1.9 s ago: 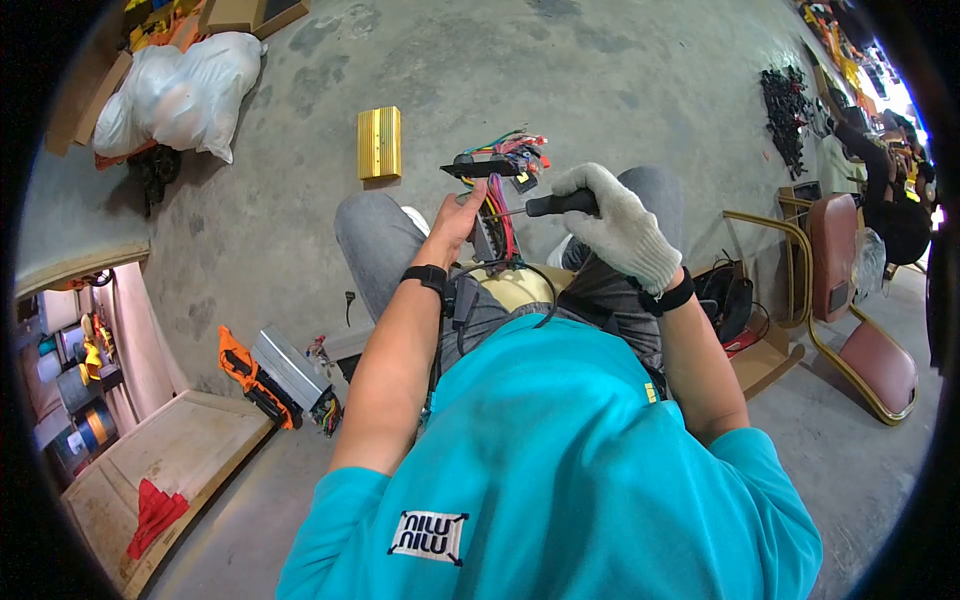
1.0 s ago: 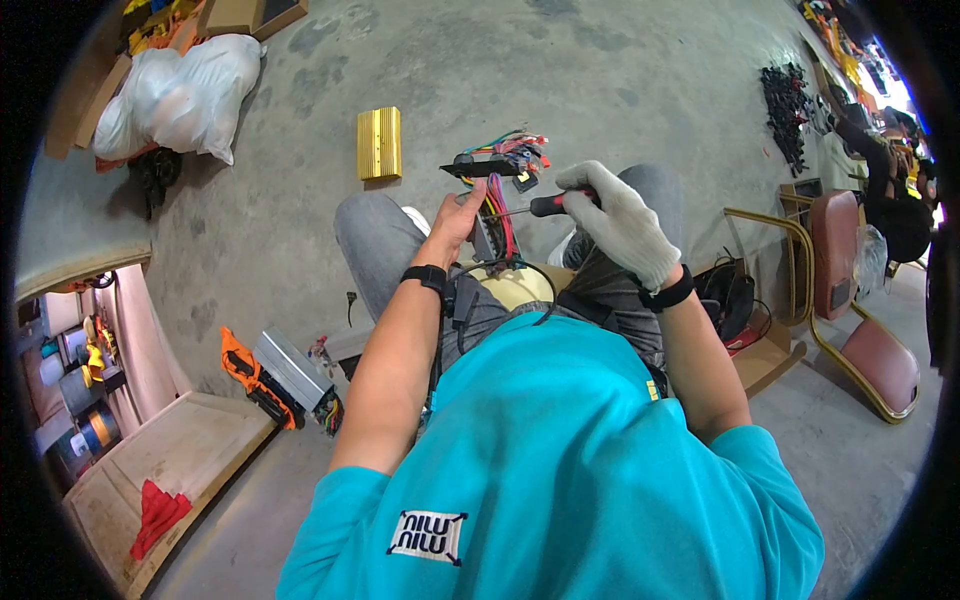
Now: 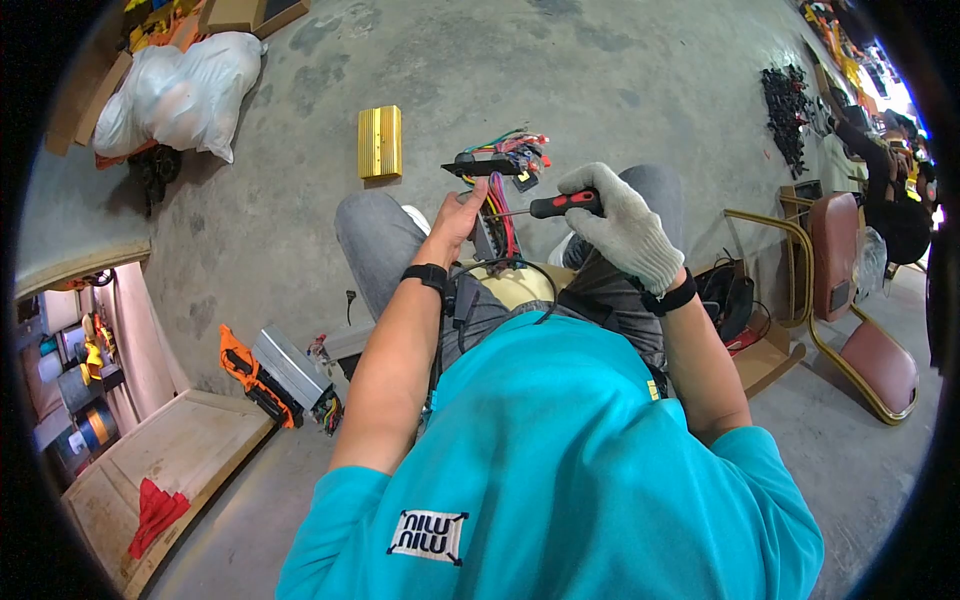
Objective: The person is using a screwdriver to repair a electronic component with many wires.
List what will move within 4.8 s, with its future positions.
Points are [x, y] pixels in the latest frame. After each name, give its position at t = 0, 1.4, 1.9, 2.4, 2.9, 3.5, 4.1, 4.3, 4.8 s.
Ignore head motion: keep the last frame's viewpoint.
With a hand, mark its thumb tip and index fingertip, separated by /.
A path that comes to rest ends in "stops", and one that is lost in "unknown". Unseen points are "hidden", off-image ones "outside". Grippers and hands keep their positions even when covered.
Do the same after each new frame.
right hand: [576, 213]/[569, 187] [576, 215]/[576, 206] [572, 213]/[574, 192] [564, 223]/[567, 199] [556, 220]/[560, 205] [568, 203]/[569, 185] [554, 211]/[550, 191] [571, 203]/[567, 188] [560, 208]/[557, 190]

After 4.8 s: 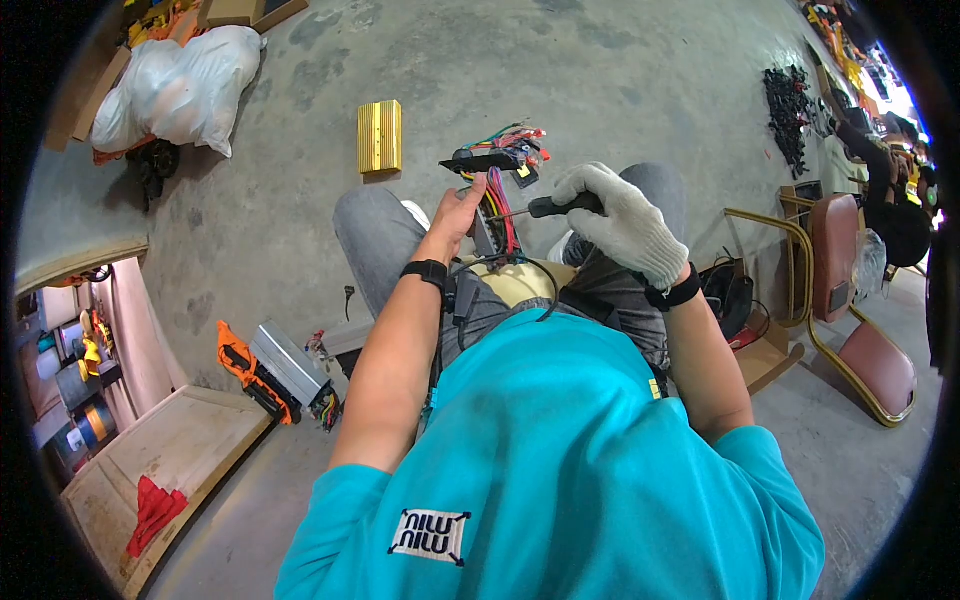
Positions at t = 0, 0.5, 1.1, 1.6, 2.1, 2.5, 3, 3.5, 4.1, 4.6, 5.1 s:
red and black screwdriver: [542, 207] [542, 208] [542, 212] [540, 209] [544, 207] [544, 209] [544, 209] [545, 209] [546, 209] [553, 208] [585, 192]
right hand: [562, 205]/[560, 188] [568, 200]/[565, 182] [559, 215]/[560, 199] [559, 206]/[560, 194] [569, 201]/[570, 181] [573, 204]/[568, 175] [568, 211]/[567, 180] [574, 212]/[568, 180] [574, 214]/[574, 187] [580, 213]/[580, 185] [618, 193]/[622, 173]

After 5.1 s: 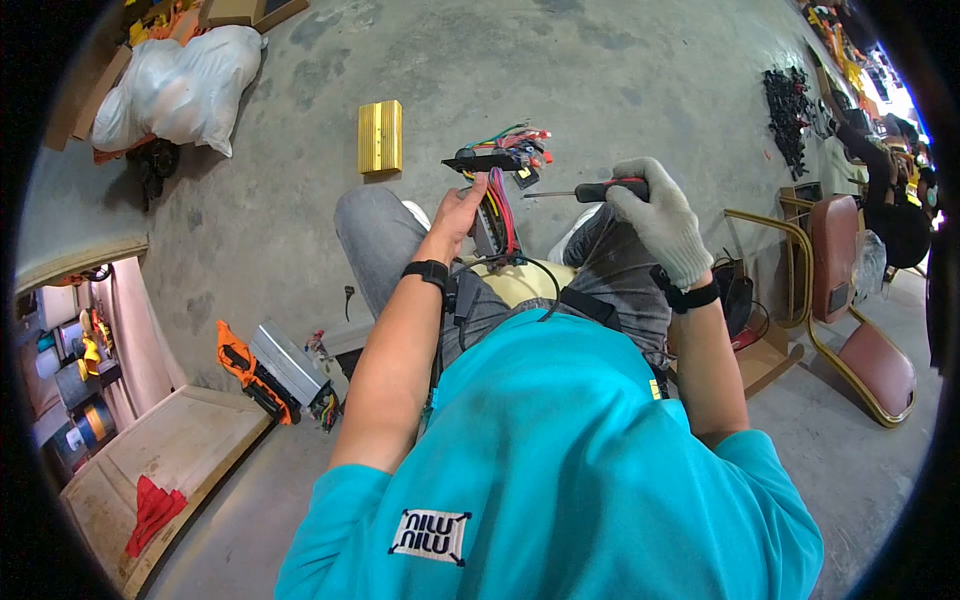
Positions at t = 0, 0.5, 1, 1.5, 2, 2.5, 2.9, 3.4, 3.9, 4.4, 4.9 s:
red and black screwdriver: [586, 192] [558, 199] [545, 200] [544, 203] [564, 196] [583, 197] [551, 208] [546, 208] [544, 208] stops
left hand: [480, 176]/[462, 195] [476, 170]/[494, 192] [479, 171]/[495, 195] [480, 171]/[492, 196] stops
right hand: [619, 193]/[623, 173] [582, 195]/[590, 179] [565, 200]/[573, 182] [563, 202]/[572, 185] [585, 197]/[595, 180] [620, 203]/[622, 180] [578, 213]/[581, 189] [571, 210]/[577, 188] [568, 213]/[576, 186] [558, 215]/[560, 183] [558, 201]/[560, 177]

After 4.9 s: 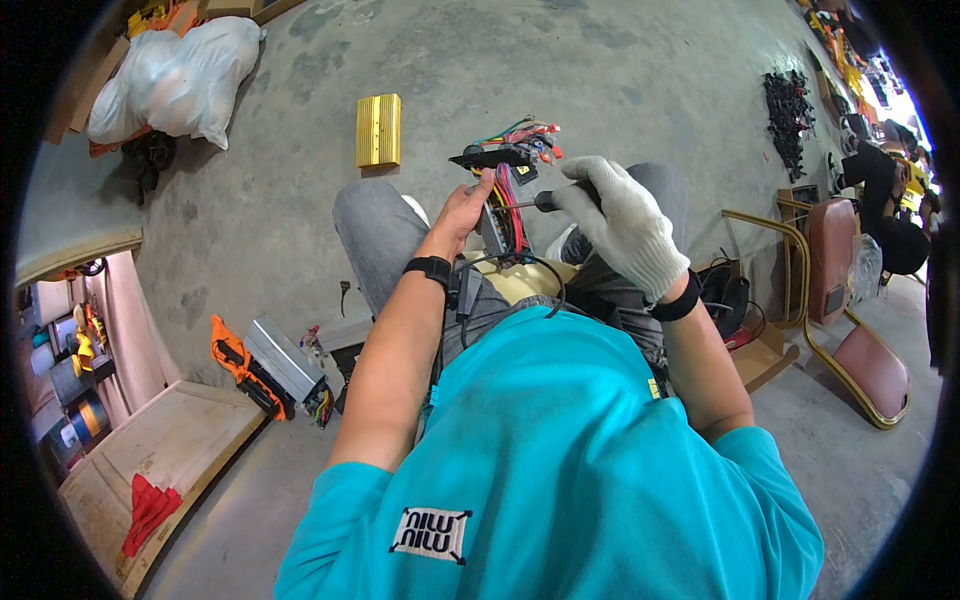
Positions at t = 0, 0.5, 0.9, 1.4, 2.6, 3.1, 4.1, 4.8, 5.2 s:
red and black screwdriver: [546, 201] [549, 202] [547, 200] [545, 197] [549, 198] [544, 195] [546, 202] [576, 171] [599, 158]
right hand: [566, 199]/[568, 175] [572, 202]/[573, 174] [572, 200]/[569, 174] [570, 200]/[566, 168] [575, 199]/[569, 171] [580, 205]/[568, 178] [582, 206]/[571, 177] [611, 173]/[612, 166] [592, 190]/[576, 185]

